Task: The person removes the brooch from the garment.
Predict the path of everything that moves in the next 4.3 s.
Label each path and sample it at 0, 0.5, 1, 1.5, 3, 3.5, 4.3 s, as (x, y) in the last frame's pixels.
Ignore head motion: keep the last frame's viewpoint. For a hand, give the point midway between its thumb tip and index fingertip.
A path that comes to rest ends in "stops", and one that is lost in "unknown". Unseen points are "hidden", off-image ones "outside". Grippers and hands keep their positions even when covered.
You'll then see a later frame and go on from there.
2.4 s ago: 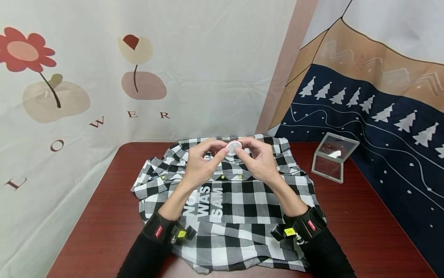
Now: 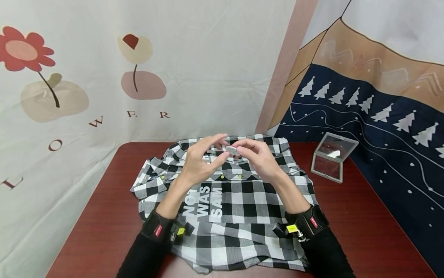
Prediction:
round red and white brooch: (232, 151) (233, 147) (241, 155) (262, 161) (322, 161) (329, 163) (327, 165)
left hand: (228, 145) (227, 144) (227, 148) (243, 157) (286, 172) stops
right hand: (235, 150) (236, 149) (241, 156) (263, 162) (324, 163) (331, 163) (330, 165)

